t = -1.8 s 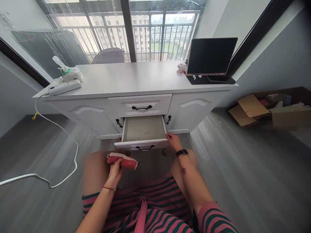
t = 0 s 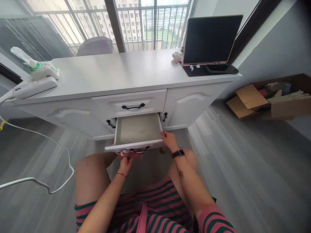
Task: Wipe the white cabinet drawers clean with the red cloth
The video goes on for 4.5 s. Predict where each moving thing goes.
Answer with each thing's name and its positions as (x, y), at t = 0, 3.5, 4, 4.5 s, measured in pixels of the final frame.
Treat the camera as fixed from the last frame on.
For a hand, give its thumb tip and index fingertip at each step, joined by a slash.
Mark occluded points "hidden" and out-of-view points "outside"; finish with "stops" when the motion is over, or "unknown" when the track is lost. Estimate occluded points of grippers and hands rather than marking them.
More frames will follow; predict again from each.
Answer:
red cloth: hidden (109, 198) (126, 153) (114, 152)
white drawer with black handle: (138, 144) (136, 122) stops
right hand: (161, 132)/(161, 136) (114, 206)/(116, 191) (140, 150)/(132, 142) (141, 131)/(117, 140)

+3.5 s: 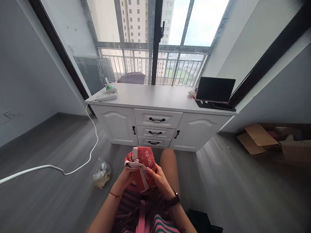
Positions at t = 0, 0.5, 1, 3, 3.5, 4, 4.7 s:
red cloth: (141, 166) (158, 140) (151, 138) (153, 141) (141, 148) (128, 155) (153, 115)
white drawer with black handle: (157, 118) (157, 118) (157, 118) (157, 118) (157, 118) (156, 120) (156, 139)
right hand: (147, 168)/(145, 164) (167, 139)/(160, 136) (168, 130)/(152, 133) (165, 136)/(163, 134) (162, 137)/(161, 133) (156, 126)/(157, 121) (156, 144)/(154, 142)

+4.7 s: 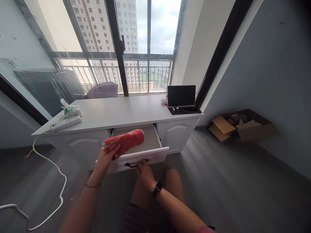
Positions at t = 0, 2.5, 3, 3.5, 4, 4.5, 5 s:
red cloth: (124, 141) (126, 133) (125, 143) (128, 152) (93, 152) (118, 160) (155, 157)
left hand: (121, 144)/(120, 141) (129, 137)/(129, 136) (121, 150)/(127, 147) (120, 161)/(124, 160) (89, 163)/(90, 160) (128, 165)/(127, 165) (157, 164)/(159, 158)
right hand: (136, 168)/(135, 166) (137, 168)/(135, 166) (137, 168)/(135, 166) (137, 168)/(136, 166) (140, 173)/(137, 166) (165, 151)/(162, 146) (167, 149)/(162, 148)

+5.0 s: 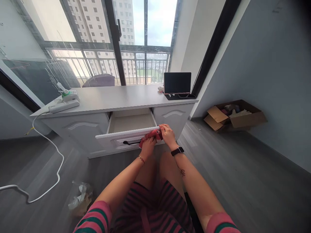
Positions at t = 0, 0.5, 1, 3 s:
red cloth: (151, 137) (121, 148) (124, 138) (116, 192)
left hand: (153, 142)/(155, 138) (122, 153)/(127, 150) (125, 145)/(127, 139) (113, 192)/(115, 190)
right hand: (162, 126)/(158, 126) (161, 126)/(158, 126) (161, 126)/(158, 126) (132, 144)/(131, 143)

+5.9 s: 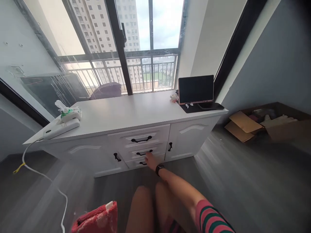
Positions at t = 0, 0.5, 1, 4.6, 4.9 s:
red cloth: hidden hidden (123, 193) hidden (138, 151)
white drawer with black handle: (144, 152) (145, 156) (147, 166) (148, 173) (148, 173)
right hand: (146, 159)/(144, 154) (144, 169)/(141, 161) (147, 176)/(142, 173) (149, 184)/(144, 182) (149, 185)/(144, 183)

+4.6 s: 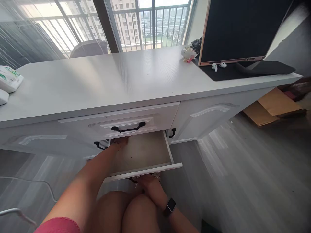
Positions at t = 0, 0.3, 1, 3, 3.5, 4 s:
red cloth: hidden (129, 138) (126, 165) hidden hidden (115, 168)
white drawer with black handle: (140, 169) (140, 168) (140, 176) (133, 161) (132, 161) (134, 160)
left hand: (131, 138)/(131, 133) (130, 139)/(130, 133) (126, 167)/(128, 166) unknown
right hand: (140, 184)/(134, 180) (141, 184)/(134, 181) (140, 194)/(133, 191) (157, 149)/(159, 151) (158, 147)/(158, 150) (153, 149)/(154, 152)

